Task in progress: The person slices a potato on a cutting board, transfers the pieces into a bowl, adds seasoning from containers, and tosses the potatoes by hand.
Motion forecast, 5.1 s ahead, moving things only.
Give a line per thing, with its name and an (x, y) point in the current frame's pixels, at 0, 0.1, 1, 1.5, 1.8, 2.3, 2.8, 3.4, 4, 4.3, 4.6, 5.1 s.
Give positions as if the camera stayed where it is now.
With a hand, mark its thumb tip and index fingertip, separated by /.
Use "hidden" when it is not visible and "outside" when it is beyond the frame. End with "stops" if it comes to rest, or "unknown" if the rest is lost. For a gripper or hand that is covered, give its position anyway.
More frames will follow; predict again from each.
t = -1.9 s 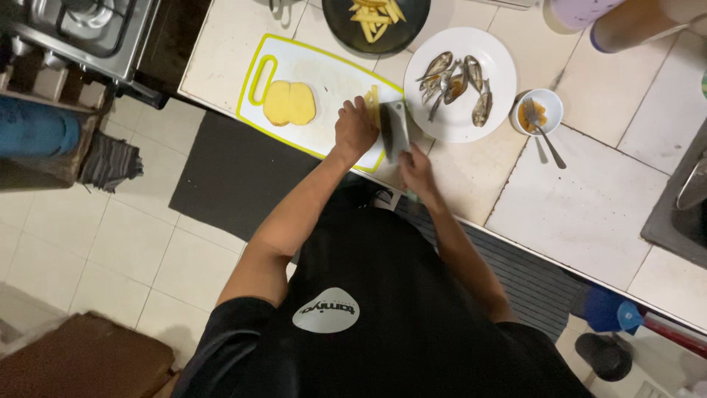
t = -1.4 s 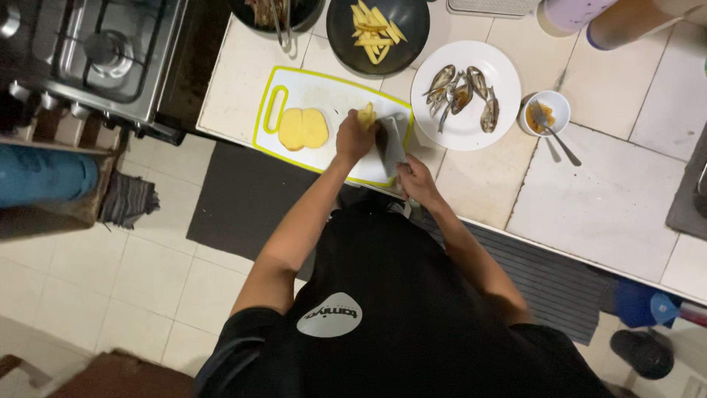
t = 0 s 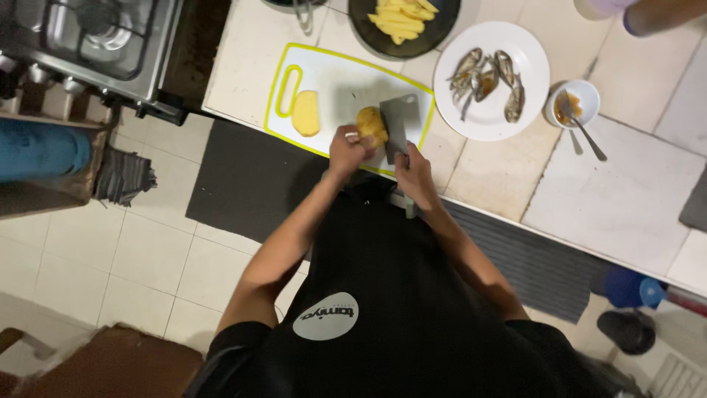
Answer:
steel cleaver with pale green handle: (395, 135) (398, 132) (386, 132) (383, 125) (382, 129) (378, 128) (375, 132) (375, 133) (371, 126) (389, 119) (380, 129) (389, 126)
thick potato slice with skin: (371, 125) (373, 129) (378, 129) (376, 129) (374, 132) (371, 130) (368, 132) (367, 133) (364, 130) (365, 128) (365, 129) (357, 122)
left hand: (373, 139)/(357, 128) (373, 146)/(357, 134) (369, 136)/(375, 132) (366, 139)/(373, 130) (366, 141)/(373, 133) (364, 142)/(370, 135) (363, 140)/(369, 132) (362, 141)/(367, 133) (359, 137)/(362, 131) (356, 146)/(368, 132) (358, 141)/(366, 133) (361, 126)/(358, 116)
right hand: (400, 155)/(401, 144) (403, 153)/(408, 140) (388, 167)/(395, 157) (387, 159)/(395, 144) (385, 168)/(394, 153) (382, 164)/(391, 150) (379, 172)/(389, 153) (378, 167)/(388, 160) (376, 162)/(386, 147) (394, 148)/(400, 139) (386, 156)/(396, 147) (387, 160)/(398, 149)

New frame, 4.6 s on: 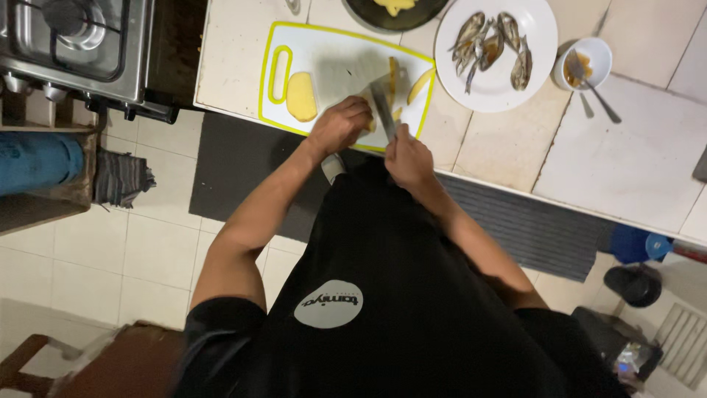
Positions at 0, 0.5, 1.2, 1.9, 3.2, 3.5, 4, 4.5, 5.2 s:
steel cleaver with pale green handle: (383, 112) (392, 109) (370, 110) (367, 107) (438, 76) (426, 101) (435, 109) (441, 116) (426, 111)
thick potato slice with skin: (368, 114) (359, 106) (364, 115) (361, 112) (359, 82) (366, 78) hidden hidden hidden
left hand: (361, 127)/(369, 118) (363, 111)/(359, 101) (351, 116)/(361, 113) (347, 113)/(357, 106) (357, 83)/(357, 63) (364, 80)/(365, 60) (383, 50)/(381, 49) (377, 88)/(378, 87) (378, 84)/(369, 75)
right hand: (391, 140)/(400, 129) (393, 144)/(404, 132) (378, 148)/(384, 122) (375, 144)/(383, 121) (442, 104)/(435, 99) (431, 127)/(427, 123) (436, 130)/(444, 120) (443, 137)/(442, 137) (433, 134)/(429, 126)

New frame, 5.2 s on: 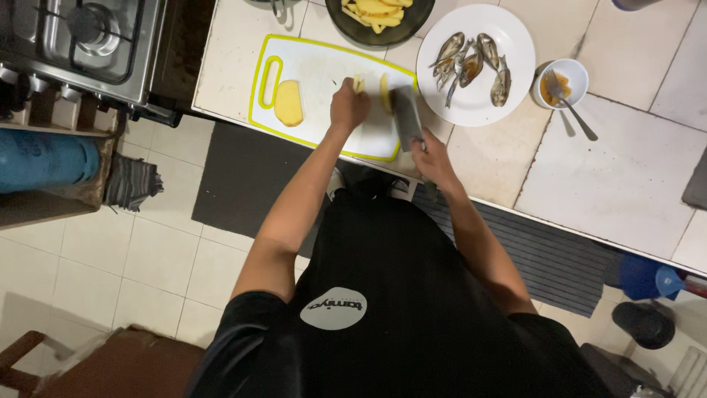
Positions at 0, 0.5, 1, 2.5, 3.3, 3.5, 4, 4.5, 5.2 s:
steel cleaver with pale green handle: (407, 119) (381, 115) (367, 120) (354, 118) (348, 114) (350, 115) (350, 109) (335, 116) (329, 109)
left hand: (364, 94)/(356, 86) (359, 113)/(352, 114) (358, 110)/(352, 112) (324, 115)/(315, 103) (336, 117)/(343, 108) (334, 120)/(341, 112) (318, 111)/(315, 107) (322, 109)/(315, 114) (329, 117)/(317, 106)
right hand: (413, 141)/(411, 135) (393, 142)/(396, 135) (374, 156)/(382, 144) (364, 145)/(370, 132) (364, 149)/(367, 136) (365, 151)/(368, 130) (364, 149)/(368, 120) (344, 144)/(350, 126) (343, 134)/(349, 123)

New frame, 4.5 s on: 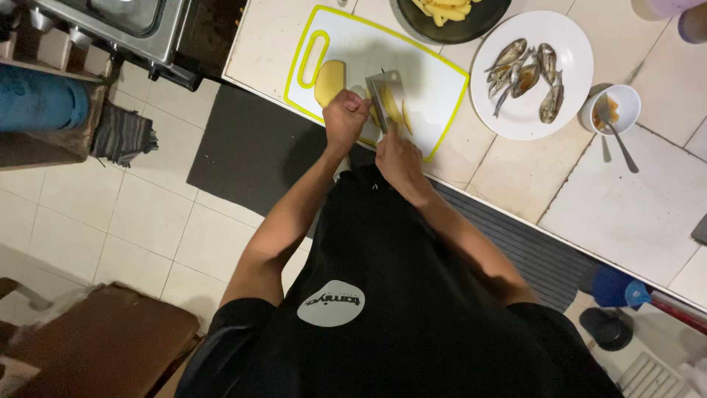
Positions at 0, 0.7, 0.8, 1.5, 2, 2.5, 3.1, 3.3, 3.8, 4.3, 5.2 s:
steel cleaver with pale green handle: (379, 109) (375, 102) (390, 98) (447, 115) (455, 118) (452, 119) (461, 114) (478, 110) (456, 106) (474, 100) (397, 101)
flat yellow potato slice: (329, 83) (329, 83) (329, 83) (329, 83) (329, 83) (329, 83) (329, 83) (329, 83) (329, 83) (329, 83) (387, 109)
left hand: (368, 100)/(359, 104) (372, 109)/(361, 96) (377, 109)/(367, 88) (399, 96)/(394, 92) (395, 66)/(401, 55) (408, 118)/(401, 100) (409, 15)/(406, 4) (435, 105)/(422, 79) (427, 82)/(444, 91) outside/(446, 1) (379, 107)/(382, 97)
right hand: (384, 140)/(393, 122) (385, 130)/(393, 120) (398, 126)/(404, 125) (449, 135)/(444, 136) (455, 139)/(448, 131) (450, 138)/(445, 134) (455, 137)/(453, 140) (467, 136)/(463, 135) (458, 132)/(452, 129) (470, 123)/(462, 123) (408, 142)/(413, 128)

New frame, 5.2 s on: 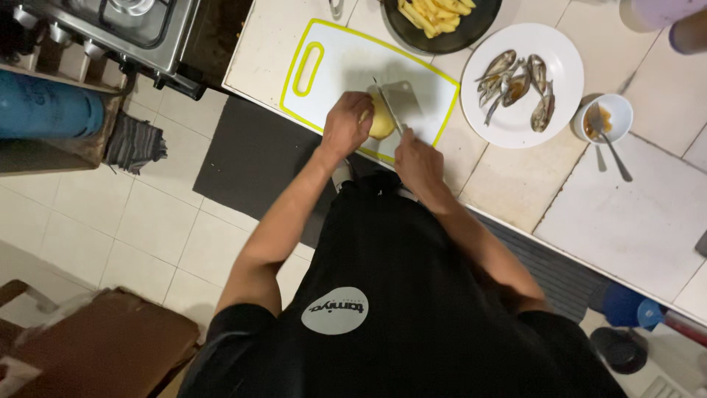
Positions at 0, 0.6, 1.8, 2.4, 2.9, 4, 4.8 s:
steel cleaver with pale green handle: (389, 109) (382, 110) (381, 106) (375, 110) (375, 117) (368, 116) (365, 120)
flat yellow potato slice: (378, 116) (377, 119) (374, 117) (370, 119) (371, 121) (367, 123) (366, 125)
left hand: (369, 114)/(372, 105) (370, 113)/(369, 111) (363, 117)/(369, 108) (362, 121)/(365, 117) (361, 123)/(364, 117) (358, 124)/(358, 122) (354, 131)/(356, 128)
right hand: (400, 149)/(405, 136) (395, 147)/(399, 128) (390, 140)/(396, 123) (385, 150)/(391, 129) (387, 152)/(394, 132) (379, 151)/(386, 132) (375, 154)/(381, 135)

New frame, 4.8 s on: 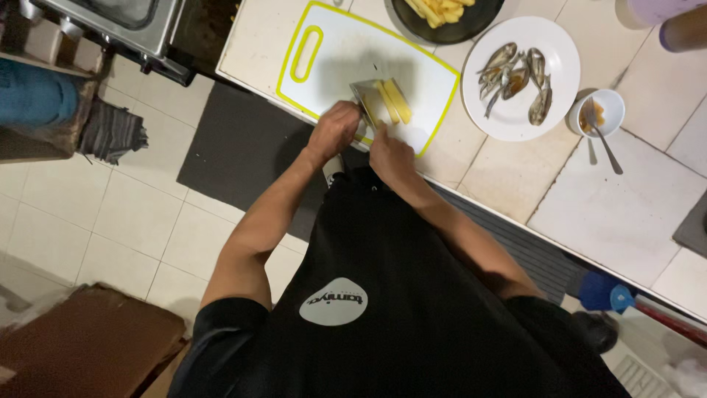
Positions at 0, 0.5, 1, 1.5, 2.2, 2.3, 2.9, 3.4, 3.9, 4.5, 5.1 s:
steel cleaver with pale green handle: (365, 109) (417, 87) (432, 90) (446, 87) (434, 79) (440, 95) (438, 116) (430, 118) (412, 116) (425, 99) (556, 184)
flat yellow potato slice: (365, 115) (395, 98) (395, 98) (395, 98) (395, 98) (395, 98) (395, 98) (395, 98) (383, 90) (395, 37) outside
black bowl of potato strips: (446, 7) (446, 7) (446, 7) (446, 7) (446, 7) (446, 7) (446, 7) (446, 7) (446, 7) (446, 7) outside
left hand: (355, 121)/(357, 118) (367, 116)/(371, 103) (377, 105)/(388, 95) (354, 91)/(366, 88) (372, 73)/(375, 54) (372, 88)/(378, 68) (358, 120)/(354, 105) (341, 101)/(347, 100) (396, 109)/(368, 83) (415, 51)/(408, 50) (415, 24)/(405, 14)
right hand: (375, 145)/(381, 125) (422, 114)/(422, 112) (434, 116)/(429, 118) (446, 112)/(441, 111) (438, 103)/(433, 104) (442, 117)/(439, 119) (442, 135)/(437, 139) (434, 135)/(431, 140) (419, 134)/(413, 136) (429, 124)/(422, 125) (531, 199)/(533, 199)

